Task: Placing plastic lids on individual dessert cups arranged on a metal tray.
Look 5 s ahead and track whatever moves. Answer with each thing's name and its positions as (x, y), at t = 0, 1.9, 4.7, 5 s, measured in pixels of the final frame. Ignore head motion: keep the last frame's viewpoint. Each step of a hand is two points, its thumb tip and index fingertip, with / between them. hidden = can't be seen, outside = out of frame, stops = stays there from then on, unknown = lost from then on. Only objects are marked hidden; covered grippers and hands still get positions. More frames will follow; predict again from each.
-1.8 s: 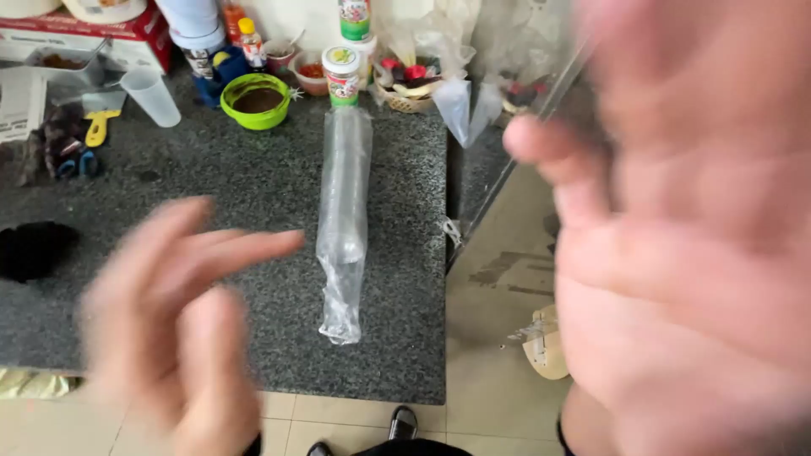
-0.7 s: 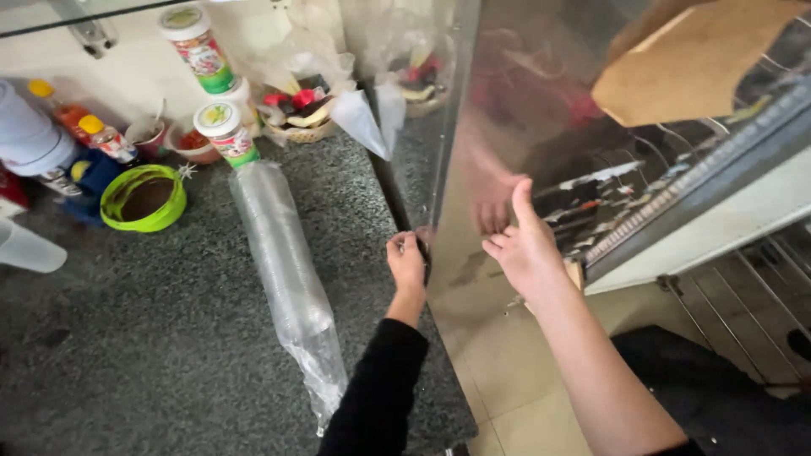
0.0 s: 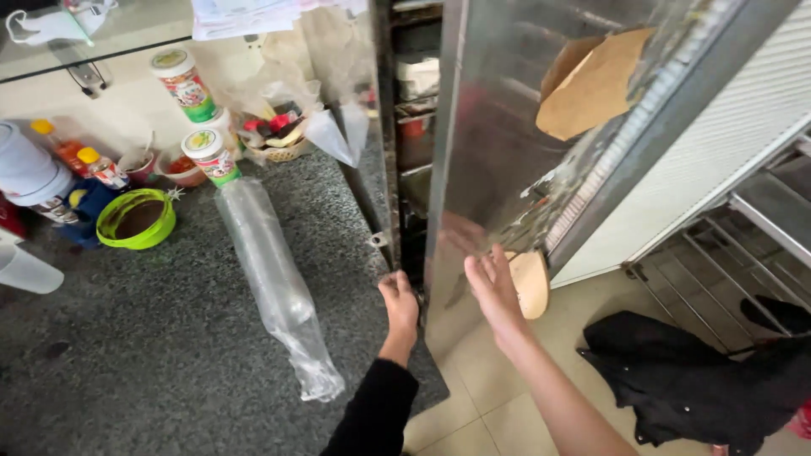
steel cabinet door: (539, 165) (733, 189) stops
metal tray of dessert cups: hidden (490, 115) outside outside
left hand: (399, 274)/(396, 278) (492, 187)/(494, 195) outside outside

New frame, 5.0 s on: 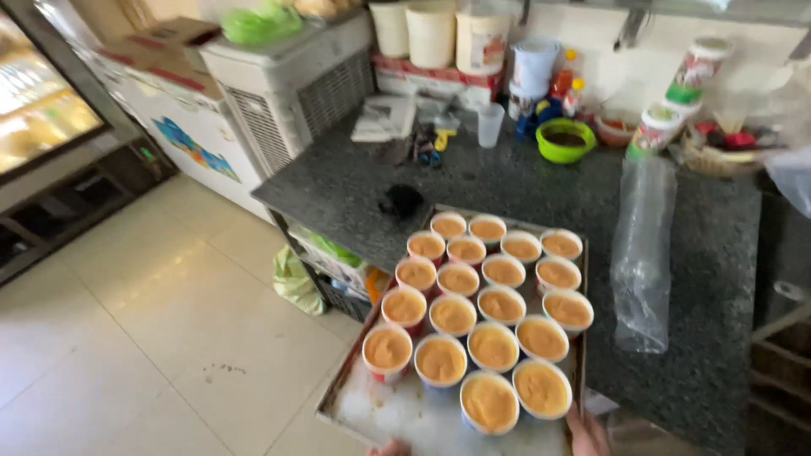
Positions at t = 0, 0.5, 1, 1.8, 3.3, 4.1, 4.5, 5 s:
metal tray of dessert cups: (469, 336) (423, 240) (416, 208) stops
long plastic sleeve of lids: (644, 251) (644, 251) (644, 251) (587, 214) (566, 244) (572, 243) (573, 238) (577, 236)
blue dessert cup: (489, 402) (413, 274) (386, 249) stops
blue dessert cup: (542, 388) (456, 278) (422, 250) stops
red dessert cup: (387, 350) (359, 230) (342, 212) stops
blue dessert cup: (440, 360) (392, 242) (370, 223) stops
blue dessert cup: (493, 346) (434, 245) (406, 222) stops
paper dessert cup: (542, 338) (473, 248) (441, 224) stops
left hand: (401, 430)/(399, 433) (347, 284)/(352, 283) (327, 292)/(338, 287) (513, 273)/(504, 252) (486, 267)/(463, 243) (523, 266)/(527, 230) (529, 260)/(533, 229) (536, 247)/(544, 233)
right hand: (568, 392)/(572, 398) (470, 301)/(477, 326) (527, 276)/(523, 281) (594, 260)/(593, 255) (562, 235)/(565, 224) (567, 223)/(562, 225) (565, 218)/(570, 222) (572, 215)/(568, 223)

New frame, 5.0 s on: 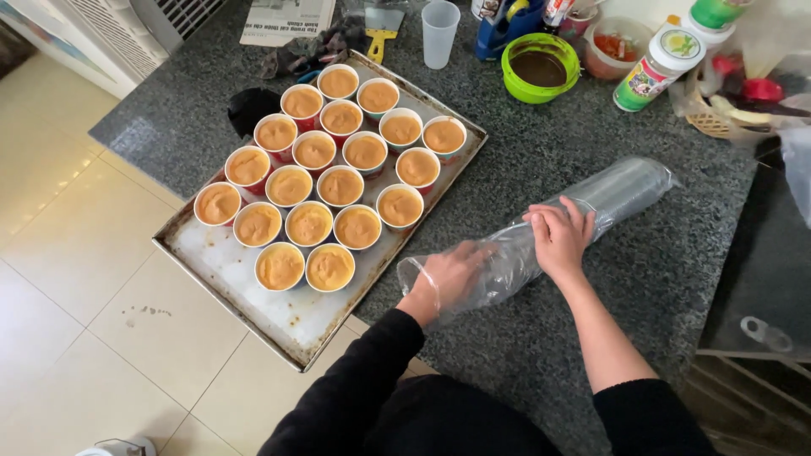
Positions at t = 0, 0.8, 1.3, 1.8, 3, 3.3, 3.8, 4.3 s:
long plastic sleeve of lids: (535, 241) (541, 238) (539, 241) (572, 249) (557, 268) stops
stack of clear dome lids: hidden (470, 279) (441, 301) (369, 313) (446, 312) (410, 318) (308, 276) (343, 240)
clear dome lid: hidden hidden hidden hidden hidden hidden (265, 288) (229, 258)
left hand: (479, 271)/(492, 252) (465, 282)/(469, 252) (416, 303)/(430, 270) (347, 323)/(362, 301) (445, 348)/(396, 281) (418, 355)/(381, 296) (298, 313)/(285, 252) (252, 271)/(224, 226)
right hand: (532, 214)/(527, 221) (539, 211)/(535, 218) (536, 206)/(534, 212) (585, 219)/(585, 210) (458, 308)/(454, 258) (420, 322)/(415, 263) (311, 293)/(320, 240) (340, 238)/(347, 205)

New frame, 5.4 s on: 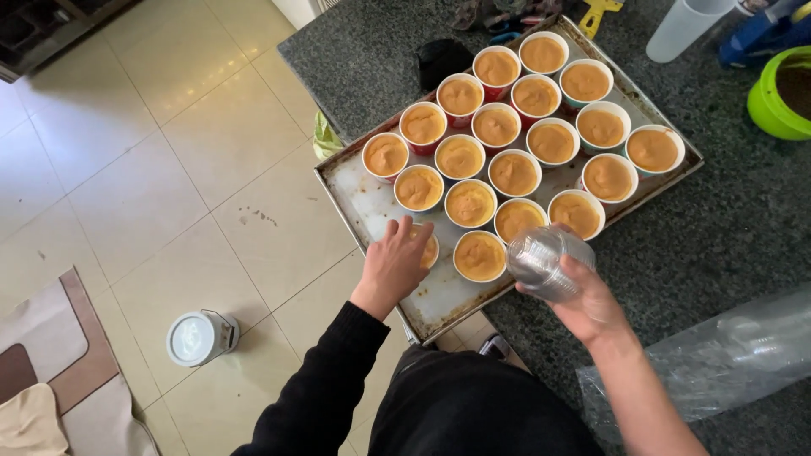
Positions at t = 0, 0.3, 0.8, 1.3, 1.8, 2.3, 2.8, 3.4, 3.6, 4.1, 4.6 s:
stack of clear dome lids: (550, 262) (555, 266) (548, 277) (590, 268) (589, 274) (573, 267) (507, 262) (495, 257) (499, 261) (496, 247) (504, 242)
blue dessert cup: (479, 256) (479, 256) (479, 256) (479, 256) (475, 268) (467, 282) stops
red dessert cup: (385, 155) (385, 155) (385, 155) (385, 155) (385, 155) (385, 155) (385, 155) (386, 154) (388, 153) (356, 163) (349, 165)
clear dome lid: hidden hidden (514, 271) (469, 255) (475, 265) (466, 279) stops
clear dome lid: hidden hidden hidden hidden hidden hidden (468, 267) (378, 148) (382, 148) (351, 159) (346, 161)
left hand: (424, 276)/(428, 230) (426, 270)/(433, 218) (536, 314)/(535, 239) (482, 287)/(481, 226) (482, 298)/(486, 253) (472, 311)/(480, 268) (506, 306)/(508, 226) (383, 176)/(396, 128) (393, 174)/(411, 135) (368, 182)/(371, 147) (362, 184)/(364, 146)
right hand: (564, 257)/(556, 224) (563, 262)/(558, 228) (546, 281)/(544, 233) (601, 261)/(595, 229) (601, 262)/(594, 234) (582, 255)/(578, 227) (513, 254)/(503, 218) (503, 248)/(499, 219) (508, 253)/(505, 224) (511, 232)/(499, 210) (518, 220)/(500, 207)

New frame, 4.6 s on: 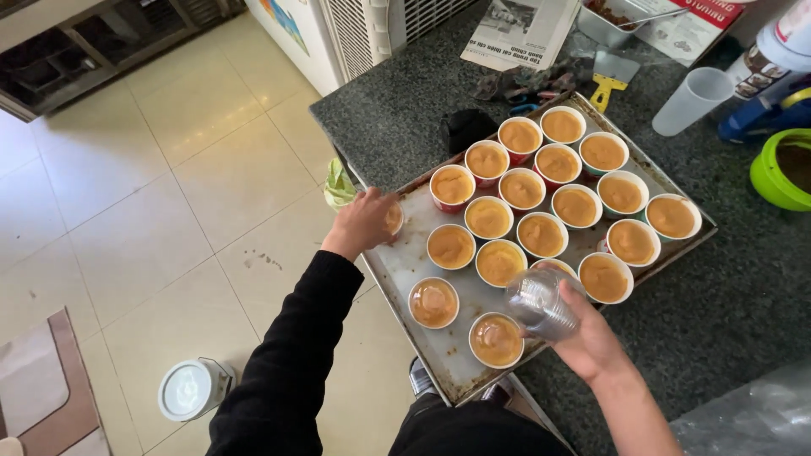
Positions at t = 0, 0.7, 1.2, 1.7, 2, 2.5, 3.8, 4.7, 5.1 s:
stack of clear dome lids: (545, 303) (540, 298) (531, 302) (545, 304) (555, 304) (556, 307) (554, 299) (604, 302) (604, 304)
blue dessert cup: (451, 247) (451, 247) (451, 247) (451, 247) (452, 247) (444, 249) (426, 250) stops
blue dessert cup: (501, 263) (501, 263) (501, 263) (501, 263) (501, 263) (501, 263) (501, 263) (490, 272) (489, 275)
clear dome lid: hidden hidden (505, 302) (452, 247) (451, 245) (443, 245) (425, 249) stops
clear dome lid: hidden hidden hidden hidden hidden hidden (542, 298) (491, 269) (489, 272)
left hand: (391, 237)/(395, 201) (395, 236)/(391, 204) (534, 332)/(530, 258) (474, 276)/(461, 217) (459, 274)/(457, 230) (452, 274)/(447, 238) (569, 341)/(566, 257) (490, 302)/(502, 253) (487, 306)/(498, 263)
right hand: (561, 282)/(538, 268) (555, 278)/(534, 265) (545, 269)/(524, 266) (556, 277)/(537, 265) (571, 276)/(551, 266) (572, 276)/(552, 267) (564, 267)/(548, 255) (633, 277)/(615, 269) (641, 274)/(613, 271)

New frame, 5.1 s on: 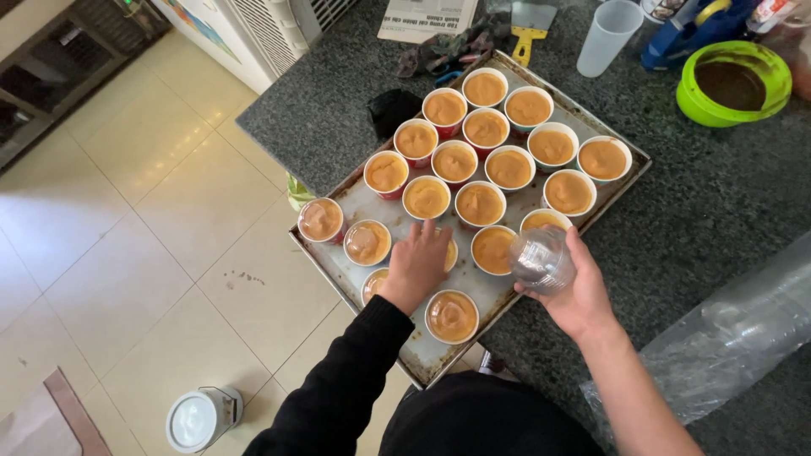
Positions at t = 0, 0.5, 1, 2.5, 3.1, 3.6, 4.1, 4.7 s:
stack of clear dome lids: (542, 260) (528, 273) (530, 275) (574, 286) (570, 272) (541, 270) (550, 268) (564, 268)
paper dessert cup: (495, 250) (495, 250) (495, 250) (489, 265) (497, 269) (503, 275) stops
clear dome lid: hidden (505, 274) (507, 275) (487, 263) (495, 266) (503, 275) stops
clear dome lid: hidden hidden hidden hidden hidden (524, 269) (534, 264) (513, 253)
left hand: (440, 283)/(443, 239) (542, 303)/(532, 235) (543, 308)/(532, 243) (493, 292)/(500, 252) (514, 293)/(527, 247) (556, 302)/(547, 237) (565, 300)/(555, 238) (544, 274)/(528, 212)
right hand: (569, 224)/(546, 225) (545, 240)/(531, 236) (549, 244)/(535, 234) (598, 258)/(570, 258) (598, 238)/(566, 241) (559, 231)/(538, 230) (571, 234)/(547, 231) (594, 240)/(570, 232)

